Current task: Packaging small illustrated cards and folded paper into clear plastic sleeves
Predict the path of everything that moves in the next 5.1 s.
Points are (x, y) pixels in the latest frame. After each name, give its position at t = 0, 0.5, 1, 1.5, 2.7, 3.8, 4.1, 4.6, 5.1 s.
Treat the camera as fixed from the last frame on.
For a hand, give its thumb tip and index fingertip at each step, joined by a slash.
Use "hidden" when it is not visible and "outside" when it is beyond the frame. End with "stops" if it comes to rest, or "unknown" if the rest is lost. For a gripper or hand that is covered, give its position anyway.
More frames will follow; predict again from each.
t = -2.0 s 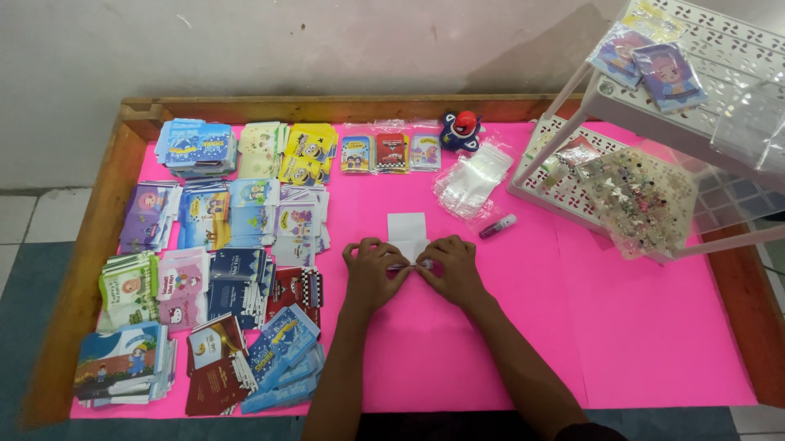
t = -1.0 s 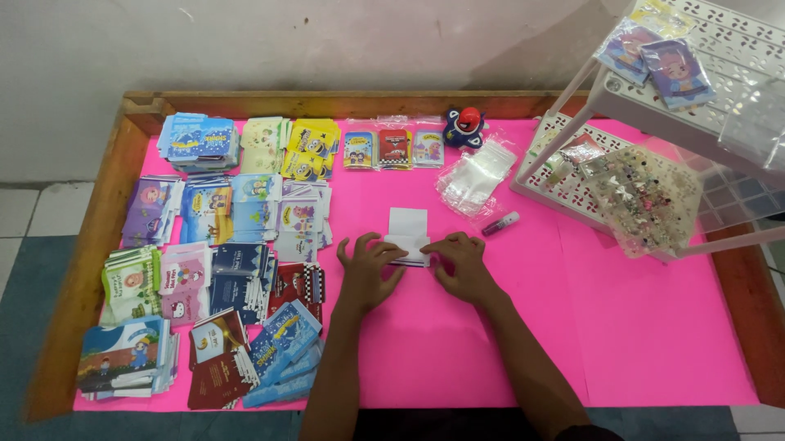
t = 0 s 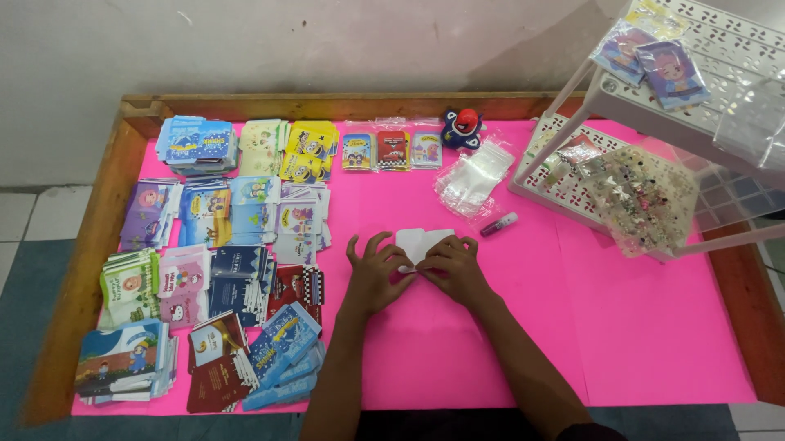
purple and white glue stick: (498, 224) (498, 224) (498, 224) (498, 224) (498, 224) (497, 228) (501, 224) (454, 246) (437, 254)
left hand: (409, 275)/(409, 269) (411, 269)/(406, 268) (411, 270)/(400, 237) (403, 271)/(400, 233) (410, 269)/(401, 262) (393, 242)/(390, 233) (402, 249)/(390, 235) (394, 246)/(391, 240) (395, 245)/(390, 237)
right hand: (422, 269)/(421, 267) (417, 270)/(420, 267) (420, 268)/(421, 260) (429, 267)/(427, 256) (426, 260)/(417, 253) (501, 241)/(492, 219) (502, 237)/(498, 218) (443, 253)/(447, 237) (427, 258)/(431, 248)

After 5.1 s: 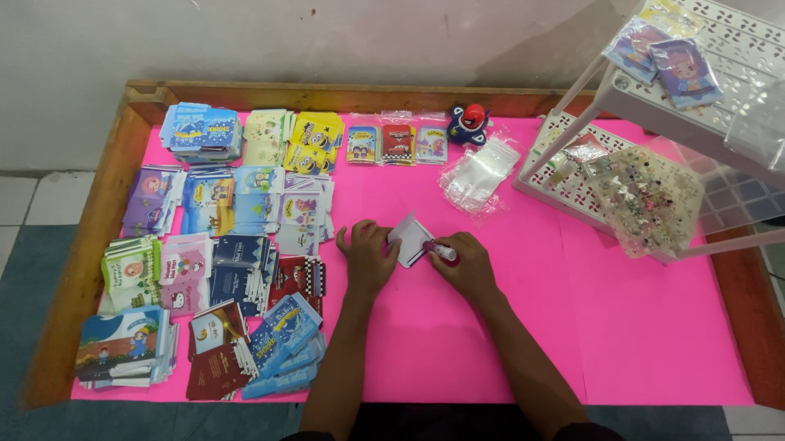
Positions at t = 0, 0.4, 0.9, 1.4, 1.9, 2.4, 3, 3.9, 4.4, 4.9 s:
purple and white glue stick: (440, 250) (430, 257) (428, 262) (452, 242) (433, 234) (440, 244) (448, 250) (468, 233) (536, 219) (530, 219)
left hand: (399, 240)/(393, 232) (399, 241)/(392, 232) (400, 240)/(391, 232) (398, 240)/(397, 234) (397, 240)/(396, 234) (397, 240)/(396, 233) (398, 241)/(397, 234) (396, 240)/(392, 237) (420, 264)/(415, 229) (420, 260)/(414, 248)
right hand: (430, 254)/(435, 244) (422, 263)/(426, 252) (419, 268)/(422, 256) (443, 246)/(447, 234) (424, 239)/(428, 225) (430, 248)/(435, 237) (437, 254)/(444, 245) (465, 239)/(466, 226) (521, 221)/(537, 209) (509, 220)/(540, 204)

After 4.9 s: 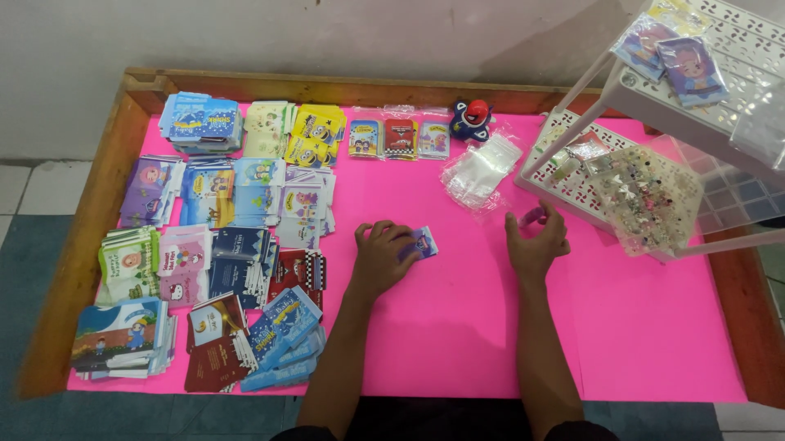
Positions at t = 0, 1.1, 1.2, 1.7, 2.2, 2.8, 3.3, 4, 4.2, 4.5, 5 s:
purple illustrated paper envelope with white inside: (417, 244) (419, 245) (419, 244) (420, 246) (413, 229) (423, 242) (417, 230) (416, 230) (424, 236) (435, 253) (420, 230)
clear plastic sleeve: hidden hidden hidden hidden hidden hidden hidden (476, 177) (462, 190) (428, 232) (421, 213)
left hand: (421, 255)/(415, 243) (414, 260)/(418, 252) (413, 260)/(418, 254) (412, 259)/(415, 257) (412, 238)/(418, 237) (416, 247)/(417, 249) (408, 239)/(412, 239) (408, 238)/(412, 240) (415, 243)/(414, 242) (427, 253)/(424, 251) (411, 237)/(412, 235)
right hand: (509, 216)/(540, 201) (428, 258)/(424, 230) (428, 258)/(424, 229) (427, 253)/(430, 237) (417, 249)/(419, 245) (433, 241)/(435, 245) (456, 212)/(457, 203) (472, 182)/(474, 177) (459, 194)/(454, 193) (440, 239)/(433, 250) (433, 240)/(439, 228)

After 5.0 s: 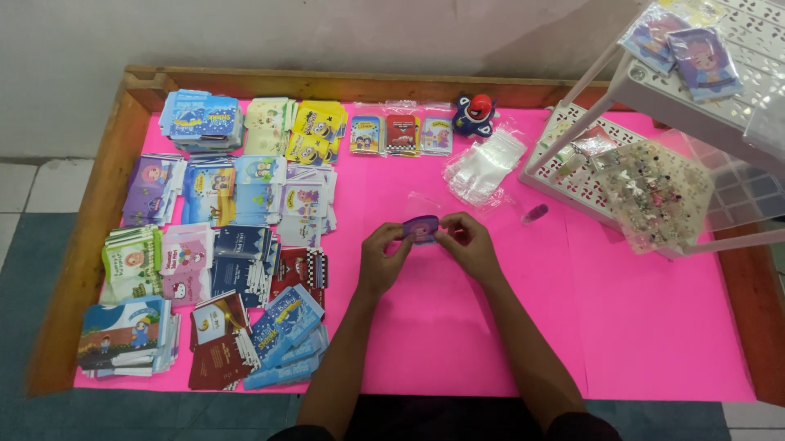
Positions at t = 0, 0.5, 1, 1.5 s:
purple illustrated paper envelope with white inside: (421, 230) (432, 229) (424, 242) (441, 226)
clear plastic sleeve: (422, 213) (413, 221) (401, 232) (393, 224)
right hand: (435, 239)/(440, 228) (442, 231)/(442, 230) (433, 242)/(434, 239) (443, 226)/(449, 232)

